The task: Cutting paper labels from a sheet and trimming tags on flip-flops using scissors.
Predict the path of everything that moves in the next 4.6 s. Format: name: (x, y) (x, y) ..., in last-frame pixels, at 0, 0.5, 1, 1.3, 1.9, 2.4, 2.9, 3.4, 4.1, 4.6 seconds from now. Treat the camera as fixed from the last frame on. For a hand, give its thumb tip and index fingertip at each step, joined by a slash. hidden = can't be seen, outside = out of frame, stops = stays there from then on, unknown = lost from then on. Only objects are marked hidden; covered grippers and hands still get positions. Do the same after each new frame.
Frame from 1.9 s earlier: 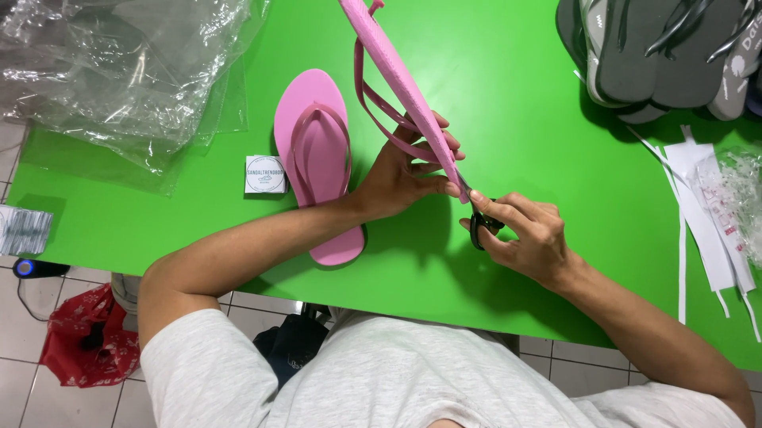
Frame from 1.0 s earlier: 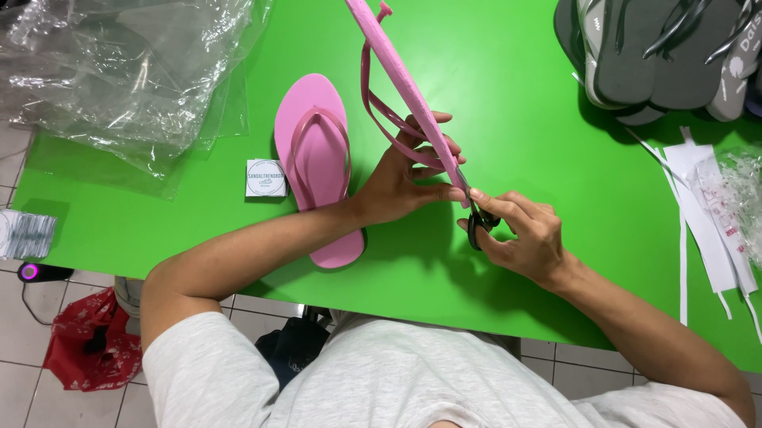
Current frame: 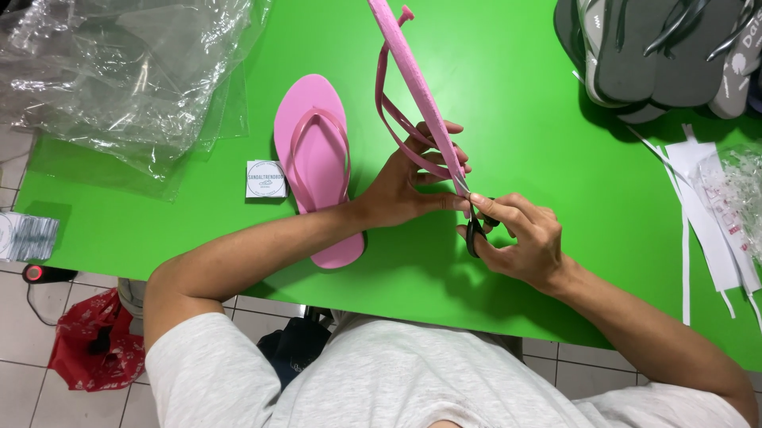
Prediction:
pink flip-flop: (416, 86) (487, 111) (493, 127) (446, 101) (432, 90) (410, 93) (412, 99) (412, 101) (415, 101) (418, 103)
black-handled scissors: (473, 214) (549, 176) (613, 147) (521, 190) (503, 189) (501, 184) (493, 194) stops
left hand: (469, 206)/(462, 131) (440, 188)/(472, 155) (381, 106)/(451, 161) (469, 194)/(439, 107) (441, 140)/(435, 111) (448, 151)/(438, 130) (448, 154)/(444, 132) (452, 161)/(448, 137) (451, 168)/(450, 141) (452, 172)/(452, 143)
right hand: (464, 222)/(471, 194) (521, 182)/(569, 147) (579, 146)/(619, 123) (492, 187)/(526, 161) (494, 197)/(511, 169) (501, 198)/(498, 169) (495, 205)/(488, 176) (494, 207)/(486, 178) (497, 202)/(485, 181) (493, 210)/(487, 181)

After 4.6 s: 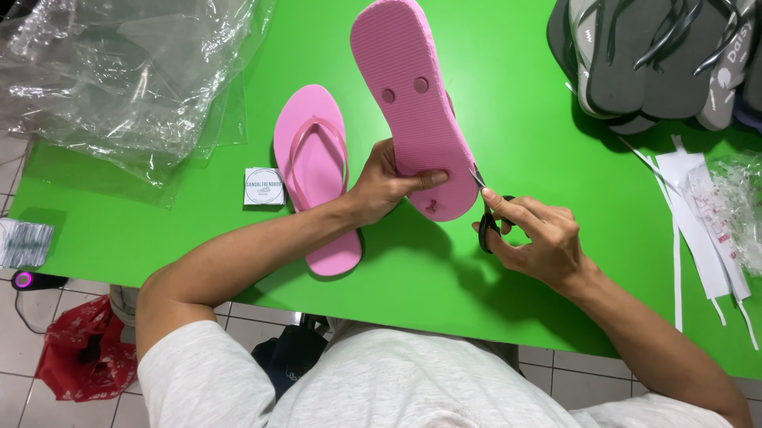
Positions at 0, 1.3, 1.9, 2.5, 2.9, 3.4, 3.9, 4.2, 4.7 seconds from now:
pink flip-flop: (416, 114) (423, 126) (429, 128) (432, 130) (436, 129) (439, 136) (442, 135) (445, 139) (417, 109)
black-handled scissors: (489, 207) (492, 208) (491, 210) (491, 207) (492, 209) (494, 208) (495, 206) (495, 208) (496, 191)
left hand: (449, 181)/(449, 153) (450, 194)/(459, 167) (452, 199)/(461, 174) (452, 199)/(461, 174) (455, 199)/(464, 171) (456, 204)/(466, 177) (458, 204)/(467, 175) (458, 209)/(470, 178) (451, 165)/(449, 156)
right hand: (490, 219)/(483, 190) (494, 217)/(482, 195) (492, 218)/(483, 195) (490, 215)/(485, 189) (493, 218)/(491, 191) (497, 218)/(488, 194) (498, 218)/(494, 187) (497, 216)/(489, 189) (480, 210)/(507, 161)

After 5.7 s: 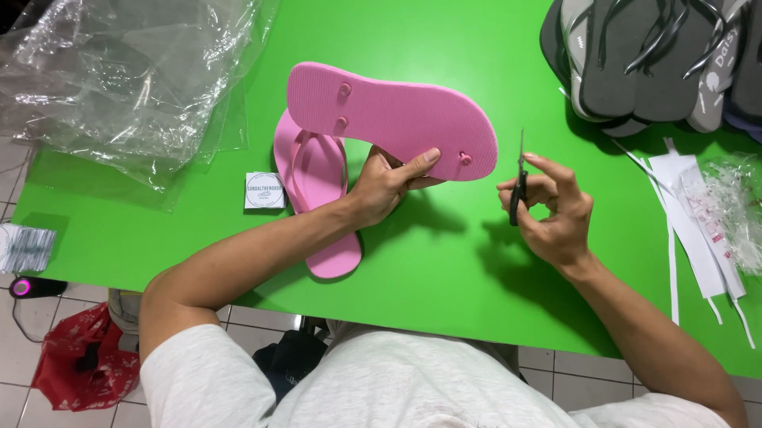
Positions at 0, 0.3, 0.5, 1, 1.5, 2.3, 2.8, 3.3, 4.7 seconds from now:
pink flip-flop: (393, 118) (391, 118) (386, 119) (387, 121) (388, 121) (386, 126) (389, 130) (390, 133) (398, 138)
black-handled scissors: (519, 181) (504, 189) (499, 192) (498, 196) (500, 196) (504, 201) (505, 205) stops
left hand: (441, 148)/(443, 133) (436, 148)/(437, 133) (440, 152)/(436, 129) (442, 157)/(439, 136) (440, 155)/(439, 137) (439, 166)/(435, 142) (438, 179)/(433, 153) (439, 186)/(438, 158) (441, 197)/(446, 175)
right hand: (504, 193)/(530, 154) (495, 204)/(507, 169) (493, 206)/(503, 171) (493, 207)/(498, 175) (498, 206)/(500, 175) (501, 210)/(499, 184) (501, 213)/(498, 186) (500, 213)/(498, 188) (505, 217)/(501, 192)

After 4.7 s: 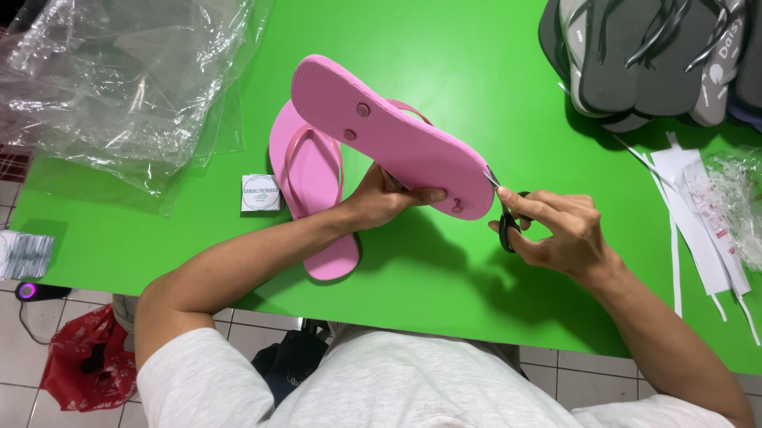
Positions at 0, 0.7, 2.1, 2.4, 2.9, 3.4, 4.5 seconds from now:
pink flip-flop: (394, 137) (400, 133) (472, 154) (464, 152) (418, 163) (429, 170) (455, 164)
black-handled scissors: (506, 208) (510, 200) (506, 210) (503, 204) (446, 214) (493, 211) (499, 223)
left hand: (438, 197)/(443, 174) (446, 196)/(447, 169) (434, 174)/(432, 131) (439, 238)/(434, 132) (454, 209)/(368, 121) (432, 179)/(396, 140) (422, 177)/(420, 166)
right hand: (503, 216)/(499, 191) (510, 210)/(507, 181) (508, 201)/(496, 198) (499, 195)/(498, 187) (434, 204)/(449, 207) (489, 217)/(501, 203) (492, 228)/(491, 223)

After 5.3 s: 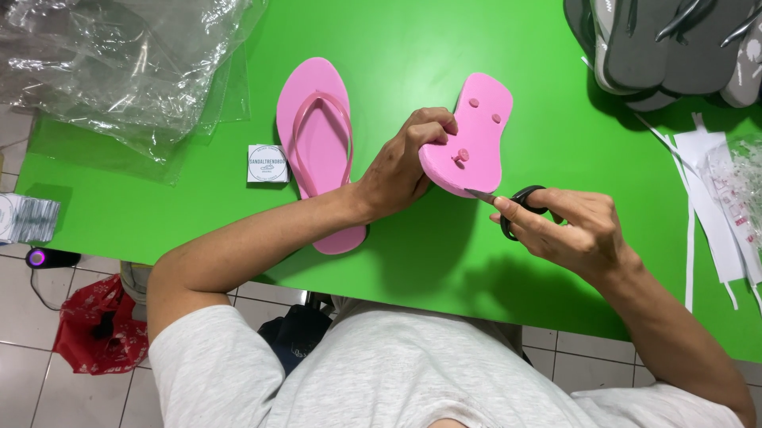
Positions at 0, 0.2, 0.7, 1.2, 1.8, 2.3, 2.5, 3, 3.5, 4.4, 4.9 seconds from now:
pink flip-flop: (474, 137) (473, 138) (474, 136) (471, 130) (465, 123) (449, 110) (444, 107) (440, 106) (437, 93) (409, 69) (404, 69)
black-handled scissors: (508, 206) (505, 208) (503, 210) (503, 211) (502, 213) (503, 209) (501, 208) (494, 197) (518, 182) (500, 187) (500, 189)
left hand: (434, 148)/(440, 141) (442, 151)/(443, 143) (445, 148)/(446, 147) (440, 143)/(446, 145) (438, 139)/(449, 143) (441, 135)/(455, 138) (444, 137)/(456, 137) (469, 156)/(463, 110) (464, 148)/(461, 111) (444, 128)/(435, 87) (442, 131)/(433, 86)
right hand: (503, 209)/(501, 203) (504, 214)/(498, 206) (505, 215)/(497, 207) (502, 215)/(494, 208) (507, 215)/(494, 209) (511, 217)/(496, 202) (510, 217)/(492, 202) (491, 195)/(497, 179) (510, 182)/(514, 172) (498, 192)/(495, 171) (499, 194)/(486, 177)

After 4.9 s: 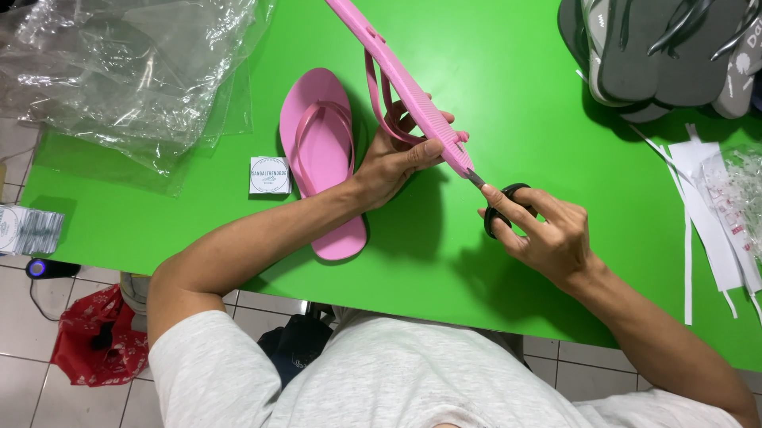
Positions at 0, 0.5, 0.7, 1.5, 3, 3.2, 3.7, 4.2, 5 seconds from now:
black-handled scissors: (497, 199) (492, 199) (491, 199) (488, 199) (483, 204) stops
left hand: (439, 142)/(430, 98) (444, 148)/(428, 98) (444, 148)/(426, 97) (452, 155)/(427, 97) (461, 179)/(420, 98) (462, 183)/(418, 96) (450, 170)/(417, 80) (452, 175)/(419, 87) (455, 179)/(422, 89)
right hand: (496, 204)/(483, 188) (495, 204)/(480, 189) (494, 205)/(479, 190) (488, 207)/(477, 189) (484, 209)/(471, 192) (484, 208)/(469, 190) stops

